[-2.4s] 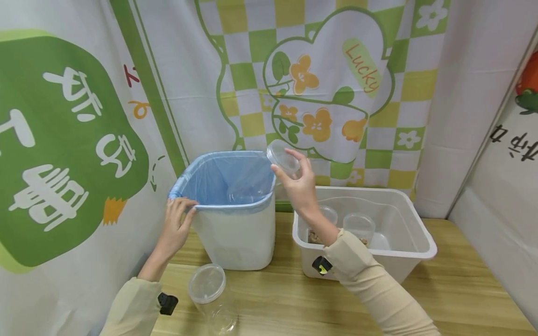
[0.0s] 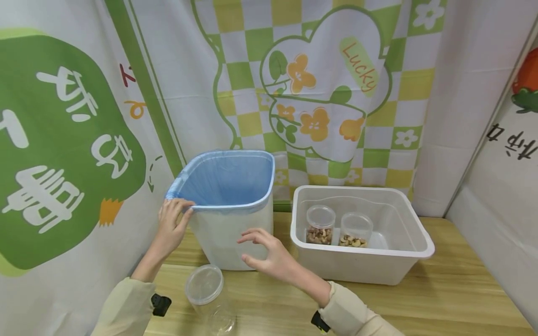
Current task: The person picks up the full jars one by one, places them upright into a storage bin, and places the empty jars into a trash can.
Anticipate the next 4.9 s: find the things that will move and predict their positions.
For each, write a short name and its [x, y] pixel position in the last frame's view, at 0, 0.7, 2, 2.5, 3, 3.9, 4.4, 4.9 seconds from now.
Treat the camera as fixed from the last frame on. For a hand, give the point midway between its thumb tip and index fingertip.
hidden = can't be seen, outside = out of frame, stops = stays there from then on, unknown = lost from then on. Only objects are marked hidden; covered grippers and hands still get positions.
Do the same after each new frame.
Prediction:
empty clear plastic jar with lid: [212, 301] [212, 301] [212, 301] [214, 301] [220, 297] [243, 270] [253, 259] [261, 237]
right hand: [234, 247] [219, 273] [203, 288] [205, 289] [215, 282] [242, 254] [256, 240] [274, 219]

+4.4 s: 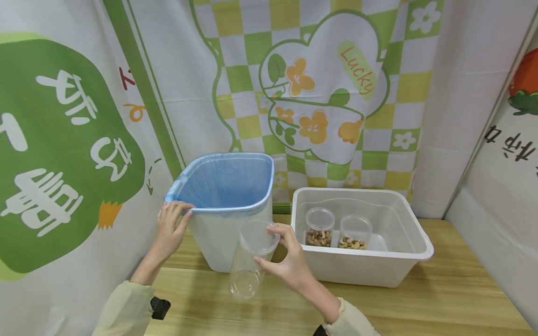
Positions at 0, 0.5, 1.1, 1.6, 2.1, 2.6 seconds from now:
empty clear plastic jar with lid: [252, 261] [260, 239] [267, 217] [271, 184] [263, 168] [259, 174]
right hand: [256, 242] [273, 221] [292, 195] [300, 168] [287, 154] [269, 163]

